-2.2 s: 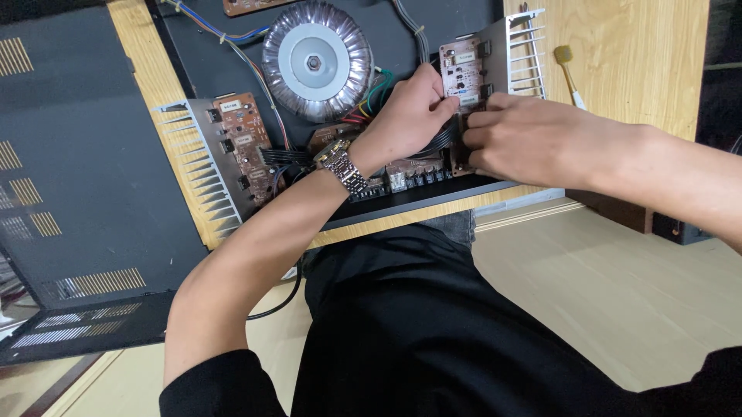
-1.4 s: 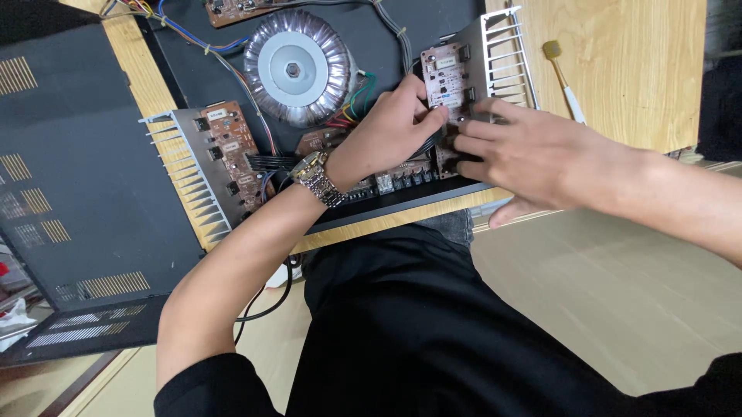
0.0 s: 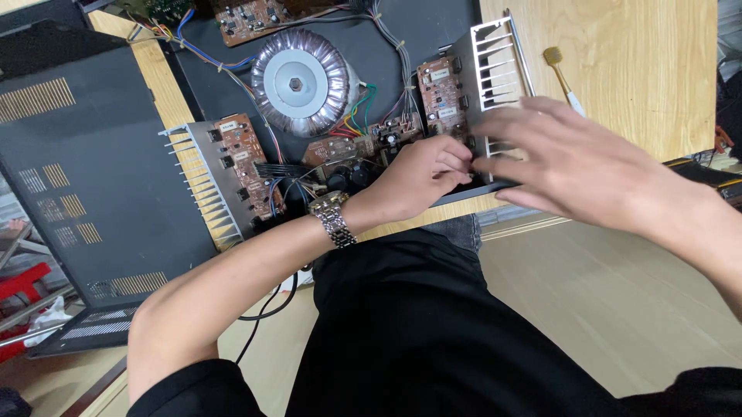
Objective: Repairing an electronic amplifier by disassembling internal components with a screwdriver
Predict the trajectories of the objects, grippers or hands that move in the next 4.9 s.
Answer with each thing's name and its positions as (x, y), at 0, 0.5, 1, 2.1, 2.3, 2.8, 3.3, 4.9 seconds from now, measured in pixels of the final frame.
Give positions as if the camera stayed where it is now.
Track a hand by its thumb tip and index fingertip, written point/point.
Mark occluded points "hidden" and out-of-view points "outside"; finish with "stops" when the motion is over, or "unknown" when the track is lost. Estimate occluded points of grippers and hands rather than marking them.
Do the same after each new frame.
left hand: (462, 175)/(469, 162) (470, 180)/(470, 165) (464, 161)/(476, 164) (470, 160)/(485, 152) (468, 162)/(482, 161) (474, 165)/(479, 161) (465, 164)/(462, 169) (465, 169)/(476, 151)
right hand: (500, 199)/(476, 164) (567, 145)/(516, 134) (567, 163)/(518, 150) (557, 161)/(511, 153) (555, 161)/(510, 154) (555, 159)/(510, 152) (442, 37)/(446, 44) unknown

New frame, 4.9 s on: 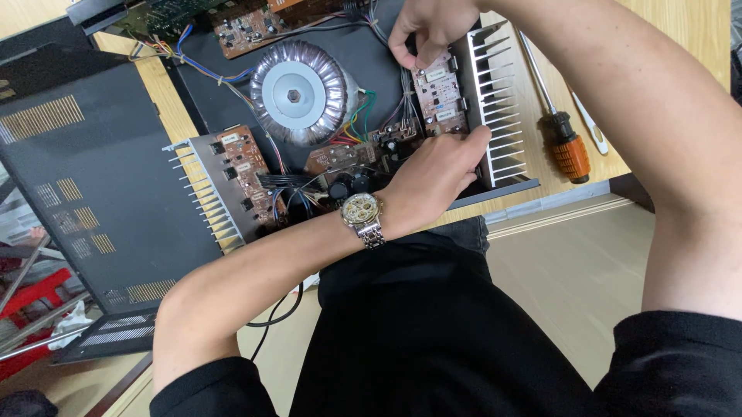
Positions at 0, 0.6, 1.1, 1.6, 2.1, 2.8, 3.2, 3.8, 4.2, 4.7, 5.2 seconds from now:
brown circuit board with finned aluminium heatsink: (466, 112) (465, 108) (467, 104) (468, 105) (469, 108) (470, 117) (464, 114) (468, 122) (463, 123) (485, 117) (489, 113)
left hand: (469, 172)/(479, 153) (466, 169)/(476, 155) (467, 172)/(472, 156) (462, 171)/(466, 160) (458, 168)/(465, 162) (468, 155)/(476, 159) (468, 165)/(476, 164) (466, 173)/(469, 163) (478, 178)/(474, 165) (133, 225)/(111, 224) (195, 298)/(179, 280)

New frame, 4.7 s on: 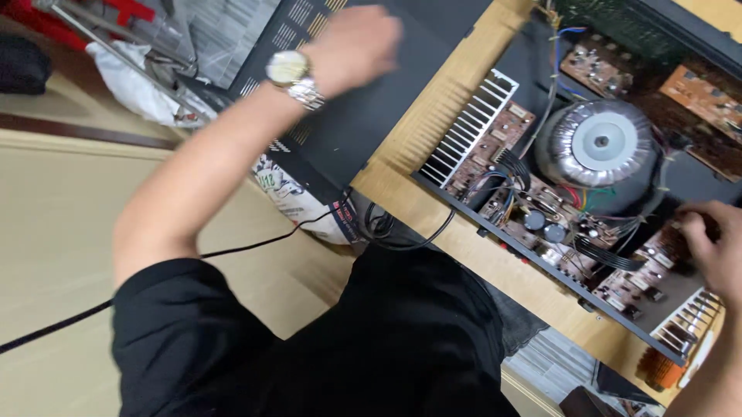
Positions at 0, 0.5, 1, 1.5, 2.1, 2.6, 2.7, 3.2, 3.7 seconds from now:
brown circuit board with finned aluminium heatsink: (663, 285) (658, 284) (658, 281) (657, 280) (657, 282) (656, 282) (657, 282) (656, 282) (707, 287)
left hand: (394, 77)/(383, 59) (302, 156)/(303, 132) (292, 134)/(296, 129) (288, 146)/(287, 130) (295, 149)/(276, 124) (294, 150)/(278, 125) (294, 149)/(278, 125) (291, 147)/(282, 128) (298, 148)/(286, 128)
right hand: (689, 215)/(674, 214) (688, 217)/(676, 213) (686, 213)/(672, 212) (688, 214)/(673, 212) (687, 212)/(674, 211) (686, 213)/(675, 211) (686, 212)/(677, 210) (687, 213)/(676, 212) outside/(709, 206)

